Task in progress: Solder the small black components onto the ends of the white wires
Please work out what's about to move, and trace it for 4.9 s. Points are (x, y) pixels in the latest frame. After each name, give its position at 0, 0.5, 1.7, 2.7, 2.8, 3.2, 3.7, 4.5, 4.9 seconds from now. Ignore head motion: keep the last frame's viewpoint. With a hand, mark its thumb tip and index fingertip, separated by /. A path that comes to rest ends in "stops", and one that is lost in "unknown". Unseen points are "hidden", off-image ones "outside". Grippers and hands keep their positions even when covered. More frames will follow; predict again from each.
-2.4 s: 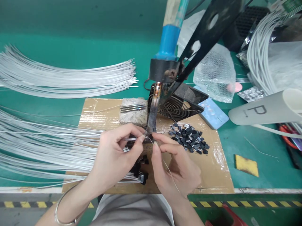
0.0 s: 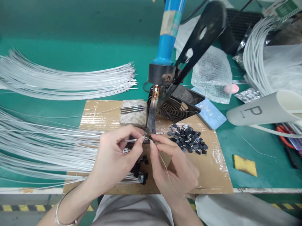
thin solder wire: (166, 168) (166, 168) (204, 156) (203, 157) (203, 157) (203, 158) (174, 177) (166, 178) (170, 170)
pair of white wires: (71, 135) (71, 135) (66, 142) hidden hidden hidden hidden hidden hidden
pair of white wires: hidden hidden hidden hidden hidden (42, 94) (59, 137) (54, 137) (63, 142)
left hand: (141, 139)/(145, 145) (141, 139)/(145, 146) (131, 142)/(135, 148) (111, 93)/(113, 98) (111, 92)/(112, 98) (102, 90)/(102, 94) (118, 157)/(110, 169) (125, 165)/(129, 164) (132, 160)/(131, 171)
right hand: (153, 145)/(151, 149) (153, 145)/(152, 148) (216, 152)/(188, 147) (209, 150)/(192, 152) (208, 150)/(192, 152) (209, 152)/(193, 153) (157, 168)/(152, 173) (138, 165)/(142, 179) (154, 159)/(145, 170)

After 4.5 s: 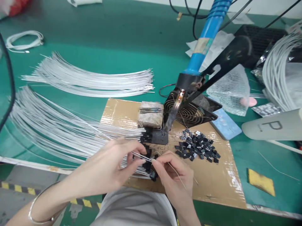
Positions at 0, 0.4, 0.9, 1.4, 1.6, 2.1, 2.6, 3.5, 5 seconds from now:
thin solder wire: (178, 176) (183, 169) (180, 178) (185, 169) (185, 170) (180, 166) (182, 165) (182, 167) (185, 166)
pair of white wires: (87, 124) (95, 128) (97, 130) (100, 129) (101, 128) (101, 130) (102, 129) stops
left hand: (141, 158)/(144, 158) (149, 154)/(146, 164) (151, 157)/(148, 167) (153, 153)/(149, 161) (151, 151)/(147, 159) (151, 151)/(149, 158) (150, 152)/(148, 160) (151, 149)/(150, 157) (151, 151)/(153, 158)
right hand: (152, 160)/(155, 174) (168, 156)/(157, 166) (156, 159)/(159, 172) (168, 152)/(162, 161) (167, 150)/(159, 154) (159, 152)/(154, 152) (161, 151)/(156, 154) (161, 150)/(156, 152) (162, 152)/(157, 154)

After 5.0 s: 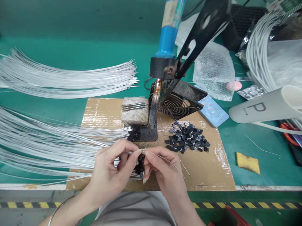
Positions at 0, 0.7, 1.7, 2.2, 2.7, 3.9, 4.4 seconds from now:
thin solder wire: (172, 165) (170, 166) (170, 167) (197, 172) (192, 170) (178, 165) (177, 170)
pair of white wires: (75, 136) (77, 137) (76, 138) (79, 139) (77, 137) (81, 136) (81, 135)
small black component: hidden hidden hidden (169, 147) (168, 141) (147, 150) (146, 142)
left hand: (137, 152)/(139, 160) (137, 150)/(141, 157) (138, 151)/(140, 157) (137, 149)/(138, 151) (135, 150)/(139, 151) (142, 152)/(143, 157) (142, 144)/(142, 149)
right hand: (147, 153)/(143, 155) (149, 151)/(144, 154) (153, 151)/(145, 153) (173, 150)/(170, 147) (173, 146)/(169, 147) (149, 149)/(148, 150) (167, 152)/(164, 162)

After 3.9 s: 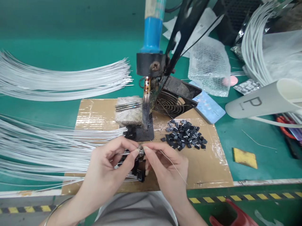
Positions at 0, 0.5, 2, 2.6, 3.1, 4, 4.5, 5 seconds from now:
thin solder wire: (174, 165) (172, 170) (169, 160) (169, 160) (167, 161) stops
small black component: (142, 151) (141, 143) (143, 135) stops
left hand: (137, 154)/(138, 158) (136, 145)/(137, 150) (137, 135)/(139, 139) stops
right hand: (144, 150)/(143, 151) (162, 152)/(160, 162) (152, 143)/(156, 151) (151, 143)/(155, 151) (151, 144)/(153, 152) (150, 144)/(151, 152) stops

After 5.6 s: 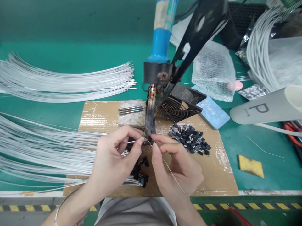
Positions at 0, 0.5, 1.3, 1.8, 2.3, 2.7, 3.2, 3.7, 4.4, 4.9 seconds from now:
thin solder wire: (169, 169) (168, 169) (168, 170) (168, 170) (168, 170) (168, 170) (168, 170) (169, 172) (193, 171) (230, 178)
pair of white wires: (72, 142) (70, 142) (70, 143) (69, 144) (68, 144) (69, 144) (68, 145) (67, 146) (64, 131) hidden
left hand: (139, 142)/(143, 147) (138, 141)/(142, 147) (140, 141)/(143, 147) (139, 142)/(142, 147) (139, 142)/(142, 149) (139, 142)/(142, 148) (139, 143)/(142, 148) (140, 142)/(142, 148) (135, 146)/(138, 152) (121, 147)/(125, 147)
right hand: (153, 149)/(154, 156) (152, 149)/(153, 155) (152, 149)/(153, 154) (151, 149)/(153, 154) (152, 148)/(153, 153) (152, 147)/(152, 152) (151, 147)/(151, 152) (155, 148)/(155, 153) (205, 169)/(177, 145) (251, 168)/(216, 165)

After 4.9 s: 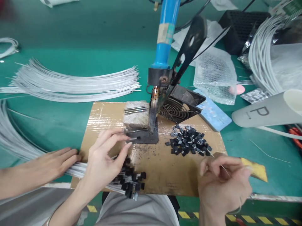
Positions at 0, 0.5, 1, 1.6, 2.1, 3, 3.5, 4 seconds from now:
thin solder wire: (229, 176) (221, 174) (218, 172) (205, 162) (203, 161) (191, 165) (191, 166) (193, 172)
white wire: hidden hidden hidden hidden hidden (45, 100) (35, 105) (35, 88)
left hand: (125, 143)/(129, 144) (100, 138)/(102, 138) (114, 108)/(113, 100) (113, 105)/(112, 97) (107, 94)/(105, 89) (99, 95)/(99, 99) (89, 103)/(90, 109) (87, 83)/(89, 87)
right hand: (248, 166)/(215, 164) (241, 166)/(201, 161) (234, 167)/(200, 163) (218, 162)/(195, 160) (211, 160)/(192, 158) (193, 159)/(179, 158) (185, 160)/(175, 160) (182, 159)/(172, 161)

